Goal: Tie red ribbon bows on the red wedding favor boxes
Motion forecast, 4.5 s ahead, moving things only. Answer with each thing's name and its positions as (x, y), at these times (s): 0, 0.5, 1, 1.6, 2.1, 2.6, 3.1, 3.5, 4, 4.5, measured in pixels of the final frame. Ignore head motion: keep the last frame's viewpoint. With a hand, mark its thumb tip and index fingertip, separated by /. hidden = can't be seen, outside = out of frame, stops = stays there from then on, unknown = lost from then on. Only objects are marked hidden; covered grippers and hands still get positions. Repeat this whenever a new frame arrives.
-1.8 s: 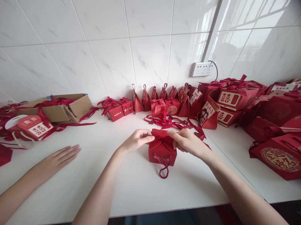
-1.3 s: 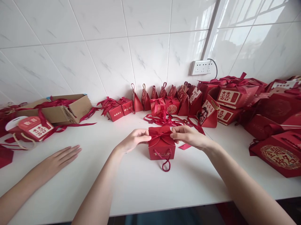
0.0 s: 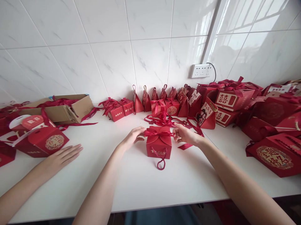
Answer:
red favor box with ribbon bow and cord handles: (159, 143) (162, 146) (166, 154) (166, 154) (167, 156) (171, 145) (172, 145) (162, 141) stops
left hand: (146, 128)/(146, 133) (150, 132)/(147, 135) (156, 134)/(152, 138) (159, 133)/(157, 132) (155, 151)/(161, 137) (149, 135)/(149, 143) (164, 141)/(157, 147) (156, 132)/(152, 133) (157, 148)/(157, 148) (143, 127)/(139, 134)
right hand: (173, 122)/(176, 136) (171, 133)/(172, 134) (166, 129)/(168, 130) (173, 122)/(160, 133) (183, 168)/(165, 125) (181, 118)/(179, 122) (173, 131)/(186, 136) (168, 125)/(176, 134) stops

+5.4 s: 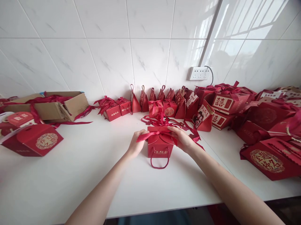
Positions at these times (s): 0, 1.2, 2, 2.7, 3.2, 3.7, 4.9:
red favor box with ribbon bow and cord handles: (160, 142) (158, 147) (158, 149) (157, 149) (157, 148) (155, 146) (157, 143)
left hand: (150, 132)/(143, 139) (156, 136)/(157, 136) (156, 139)/(157, 141) (153, 140)/(154, 142) (156, 136)/(152, 134) (147, 133)/(142, 140) (148, 130)/(145, 138)
right hand: (167, 126)/(165, 130) (167, 132)/(179, 142) (168, 143)/(179, 151) (170, 146)/(180, 153) (165, 126)/(171, 137) (161, 130)/(167, 138) (158, 150)/(157, 124)

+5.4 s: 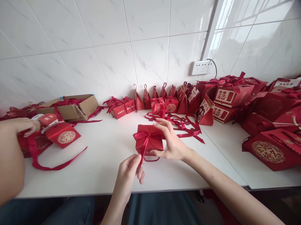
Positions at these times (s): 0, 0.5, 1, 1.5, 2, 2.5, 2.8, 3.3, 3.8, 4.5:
red favor box with ribbon bow and cord handles: (149, 141) (158, 172) (157, 171) (156, 175) (159, 178) (160, 176) (161, 175) stops
left hand: (141, 153)/(142, 166) (128, 190)/(124, 206) (151, 152)/(154, 155) (149, 155)/(154, 158) (160, 157)/(159, 162) (163, 166)/(159, 166) (163, 163)/(159, 165) (162, 161)/(158, 163) (162, 159)/(159, 163) (146, 162)/(141, 175)
right hand: (151, 152)/(153, 126) (179, 172)/(177, 143) (143, 191)/(145, 171) (166, 182)/(154, 183) (180, 173)/(181, 171) (168, 218)/outside (188, 157)/(181, 157) (179, 180)/(185, 202) (196, 166)/(198, 190) (172, 153)/(181, 162)

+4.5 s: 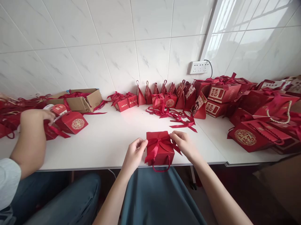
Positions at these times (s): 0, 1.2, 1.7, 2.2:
red favor box with ribbon bow and cord handles: (159, 148) (176, 148) (222, 150) (241, 117)
left hand: (148, 140)/(143, 150) (183, 174)/(184, 179) (177, 143)/(177, 143) (183, 152)/(178, 140)
right hand: (169, 134)/(175, 141) (177, 161)/(196, 136) (224, 163)/(246, 138) (240, 120)/(267, 106)

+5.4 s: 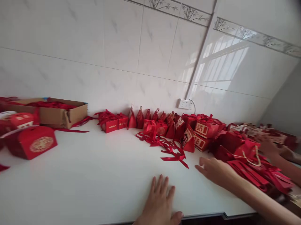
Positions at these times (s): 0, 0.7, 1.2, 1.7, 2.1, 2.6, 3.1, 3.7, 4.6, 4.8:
red favor box with gold lettering and ribbon: (110, 124) (110, 124) (110, 124) (111, 121) (118, 155) (132, 177) (144, 186) (146, 186) (148, 188) (149, 187)
left hand: (184, 216)/(175, 186) (115, 158)/(115, 144) (110, 135)/(101, 129) (113, 126)/(102, 120) (117, 165)/(106, 146) (129, 195)/(112, 167) (122, 199)/(121, 203) (138, 212)/(125, 223) (118, 186)/(115, 197) (111, 184)/(106, 195)
right hand: (197, 164)/(201, 165) (160, 163)/(158, 166) (158, 159)/(157, 162) (160, 157)/(159, 159) (161, 156)/(159, 159) (160, 161)/(158, 164) (171, 170)/(169, 182) (152, 212)/outside (178, 176)/(179, 191) (185, 173)/(185, 182)

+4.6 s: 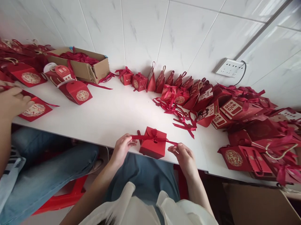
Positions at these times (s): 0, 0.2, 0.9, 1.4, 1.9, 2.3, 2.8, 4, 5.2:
red favor box with gold lettering and ribbon: (154, 142) (155, 142) (156, 143) (157, 144) (158, 145) (158, 145) (158, 145) (157, 146) (157, 147)
left hand: (133, 136)/(131, 141) (128, 134)/(126, 138) (106, 128)/(103, 127) (151, 140)/(143, 144) (153, 142)/(152, 134) (151, 139)/(144, 145) (150, 139)/(143, 144) (152, 142)/(149, 146) (159, 135)/(158, 138)
right hand: (179, 143)/(176, 150) (186, 142)/(183, 147) (208, 151)/(205, 155) (167, 139)/(169, 139) (164, 146)/(171, 152) (171, 142)/(174, 154) (173, 143)/(175, 154) (163, 140)/(160, 141) (161, 140)/(159, 140)

